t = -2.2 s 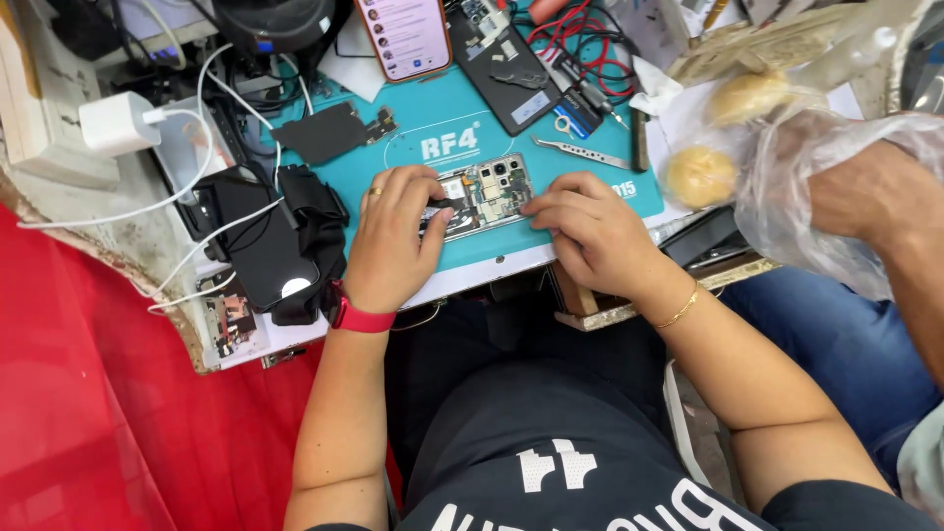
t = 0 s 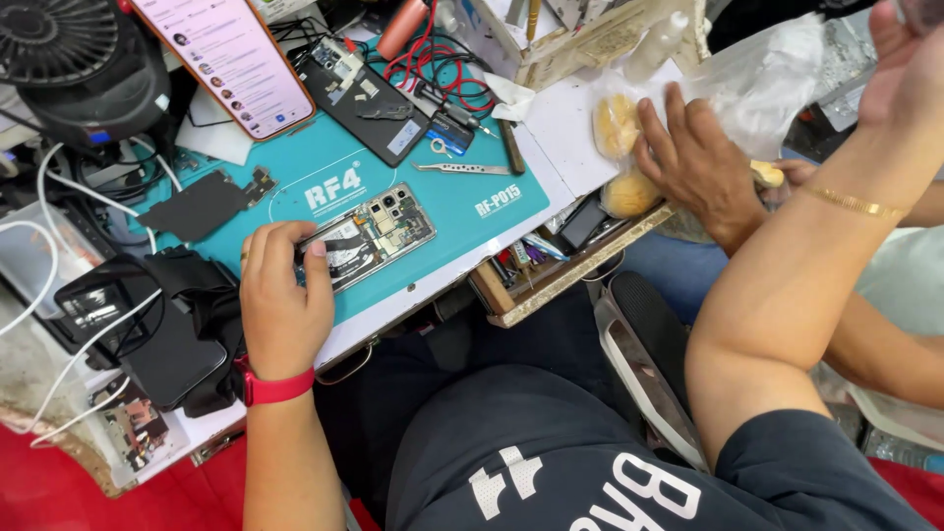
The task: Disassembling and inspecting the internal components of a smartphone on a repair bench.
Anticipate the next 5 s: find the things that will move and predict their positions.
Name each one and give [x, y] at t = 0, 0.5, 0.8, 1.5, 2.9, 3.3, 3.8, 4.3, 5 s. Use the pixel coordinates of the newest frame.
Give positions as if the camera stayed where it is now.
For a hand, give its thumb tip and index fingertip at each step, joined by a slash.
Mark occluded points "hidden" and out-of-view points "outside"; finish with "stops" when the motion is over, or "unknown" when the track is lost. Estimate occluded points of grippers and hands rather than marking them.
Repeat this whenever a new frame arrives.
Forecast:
replacement phone screen with silver frame: hidden [480, 184] [386, 311] [408, 329] [542, 120] [524, 137] [505, 162] [439, 230] [387, 220]
bubble wrap sleeve: hidden [454, 202] [347, 338] [382, 348] [568, 284] [573, 268] [485, 289] stops
opened smartphone with exposed internals: [366, 239] [334, 260] stops
left hand: [313, 245]/[313, 234] [520, 294]/[401, 176] [364, 349]/[435, 253] [368, 328]/[468, 309] [578, 316]/[566, 238] [598, 290]/[556, 257] [533, 315]/[524, 327] [409, 318]/[414, 254] [403, 271]/[330, 275]
right hand: [807, 124]/[782, 114] [479, 253]/[500, 237] [502, 332]/[483, 282] [445, 258]/[441, 259] [627, 48]/[623, 62] [600, 69]/[599, 80] [580, 100]/[582, 110] [487, 167]/[468, 160] [451, 207]/[429, 175]

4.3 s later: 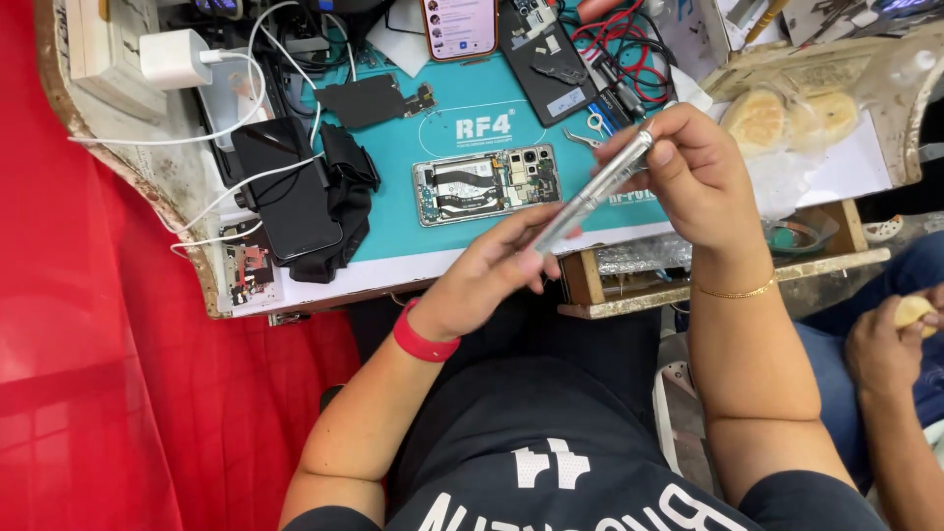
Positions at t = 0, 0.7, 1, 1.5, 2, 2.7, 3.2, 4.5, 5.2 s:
replacement phone screen with silver frame: [593, 192] [547, 165] [519, 150] [500, 141] [501, 154] [508, 164] [493, 163] [446, 201] [456, 207]
left hand: [542, 260]/[560, 205] [535, 220]/[497, 189] [499, 218]/[498, 156] [461, 206]/[488, 157] [484, 213]/[486, 155] [490, 214]/[498, 187] [489, 193]/[483, 166] [438, 209]/[428, 166] [404, 205]/[460, 165]
right hand: [663, 148]/[642, 136] [611, 174]/[596, 138] [605, 147]/[588, 117] [518, 166]/[511, 133] [515, 196]/[513, 185] [519, 199]/[523, 208] [511, 211]/[516, 223] [759, 65]/[779, 63] [596, 179]/[607, 136]

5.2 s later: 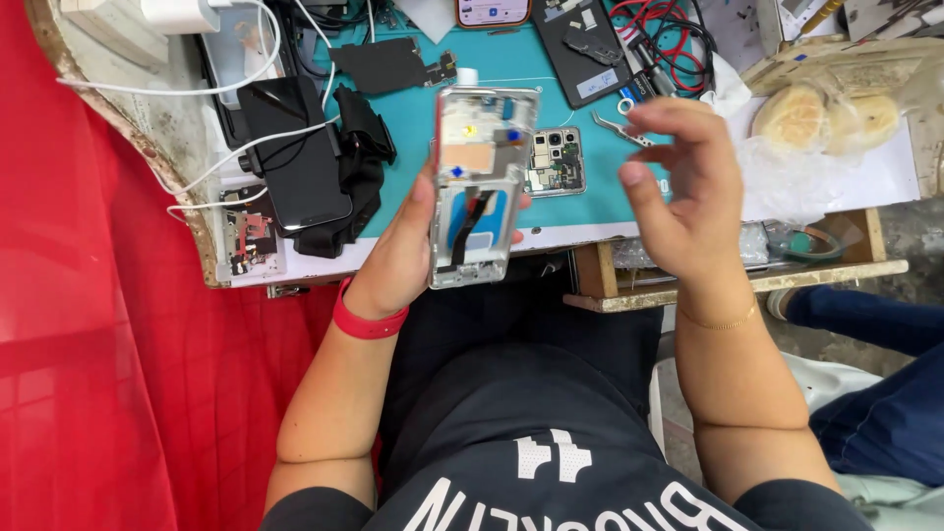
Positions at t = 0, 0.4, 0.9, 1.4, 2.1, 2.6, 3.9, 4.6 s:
replacement phone screen with silver frame: [481, 186] [500, 253] [495, 137] [491, 142] [539, 199] [470, 262] [406, 270] [483, 149]
left hand: [428, 180]/[486, 140] [496, 193]/[549, 241] [519, 255]/[442, 69] [521, 200]/[489, 38] [525, 251]/[561, 160] [464, 309]/[477, 232] [429, 301]/[413, 226] [494, 178]/[528, 97]
right hand: [634, 166]/[651, 120] [561, 221]/[507, 150] [497, 222]/[498, 137] [520, 157]/[498, 142] [563, 168]/[553, 172] [468, 211]/[439, 196] [416, 138]/[406, 86] [543, 113]/[530, 98]

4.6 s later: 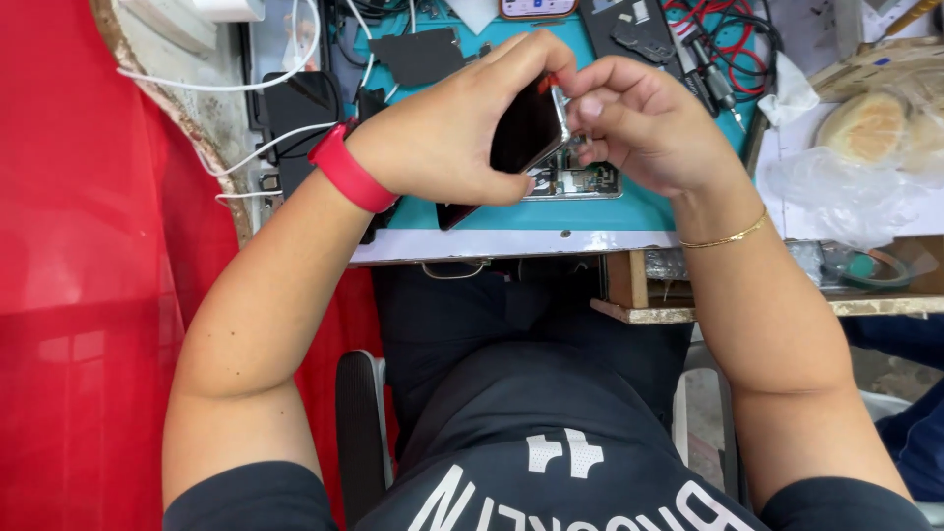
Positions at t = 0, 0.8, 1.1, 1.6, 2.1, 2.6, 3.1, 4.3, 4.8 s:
replacement phone screen with silver frame: [513, 148] [231, 309] [283, 339] [279, 323] [266, 309] [286, 257] [286, 247] [515, 144] [507, 181]
black head strap bundled with a black phone: [317, 125] [326, 162] [295, 173] [282, 171] [278, 144] [268, 96] [281, 107] [320, 65] [320, 65]
left hand: [523, 177]/[565, 95] [236, 287]/[177, 216] [283, 306]/[236, 255] [280, 294]/[232, 254] [260, 280]/[212, 232] [280, 224]/[227, 181] [281, 216]/[228, 172] [512, 169]/[555, 100] [497, 211]/[534, 169]
right hand: [582, 110]/[570, 93] [356, 165]/[379, 108] [339, 197]/[357, 141] [298, 177]/[339, 131] [301, 138]/[333, 101] [288, 71]/[317, 33] [327, 115]/[348, 37] [562, 142]/[557, 139] [556, 149]/[556, 148]

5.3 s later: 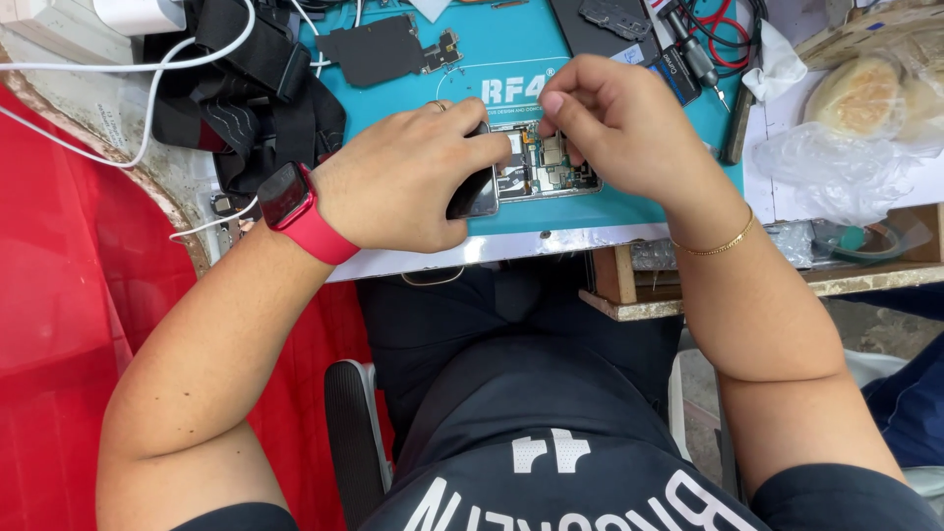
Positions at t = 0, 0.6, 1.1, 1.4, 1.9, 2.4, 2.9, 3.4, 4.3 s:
replacement phone screen with silver frame: [466, 184] [472, 170] [427, 141] [407, 157] [448, 141] [495, 142] [479, 125] [486, 143] [501, 153]
opened smartphone with exposed internals: [524, 162] [524, 162] [501, 165] [489, 166] [521, 162] [537, 158] [519, 165] [529, 158] [537, 153]
left hand: [462, 216]/[492, 166] [475, 194]/[516, 148] [449, 167]/[460, 109] [429, 177]/[440, 126] [456, 169]/[481, 113] [493, 173]/[527, 122] [488, 158]/[516, 99] [482, 169]/[514, 120] [496, 183]/[522, 130]
right hand: [547, 105]/[544, 118] [543, 162]/[537, 160] [510, 180]/[519, 149] [509, 167]/[515, 163] [457, 217]/[432, 186] [488, 238]/[483, 217] [492, 212]/[510, 155] [440, 231]/[446, 184] [542, 219]/[531, 193]

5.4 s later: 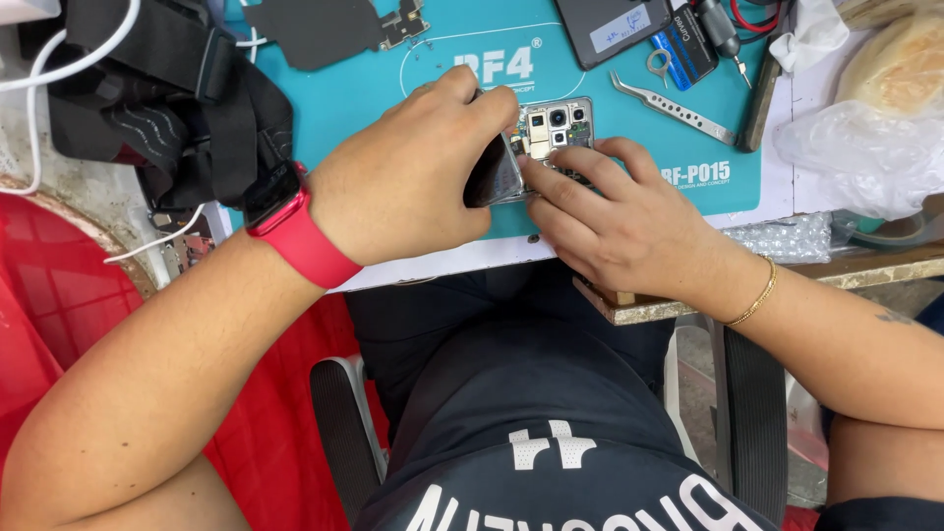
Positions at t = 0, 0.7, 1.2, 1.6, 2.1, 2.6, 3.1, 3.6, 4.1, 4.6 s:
replacement phone screen with silver frame: [487, 177] [473, 185] [472, 180] [470, 181] [471, 185] [472, 185] [474, 184] [468, 178] [463, 158] [461, 152]
left hand: [474, 202]/[484, 149] [458, 214]/[479, 157] [458, 207]/[488, 147] [458, 207]/[488, 148] [454, 208]/[487, 151] [450, 197]/[488, 153] [459, 204]/[484, 158] [451, 202]/[491, 142] [459, 195]/[487, 97] [456, 188]/[479, 74]
right hand: [545, 224]/[537, 205] [547, 214]/[552, 197] [550, 214]/[549, 207] [549, 215]/[548, 207] [551, 211]/[550, 204] [551, 207]/[551, 203] [553, 206]/[546, 194] [558, 207]/[546, 203] [541, 205]/[539, 178] [556, 193]/[549, 183]

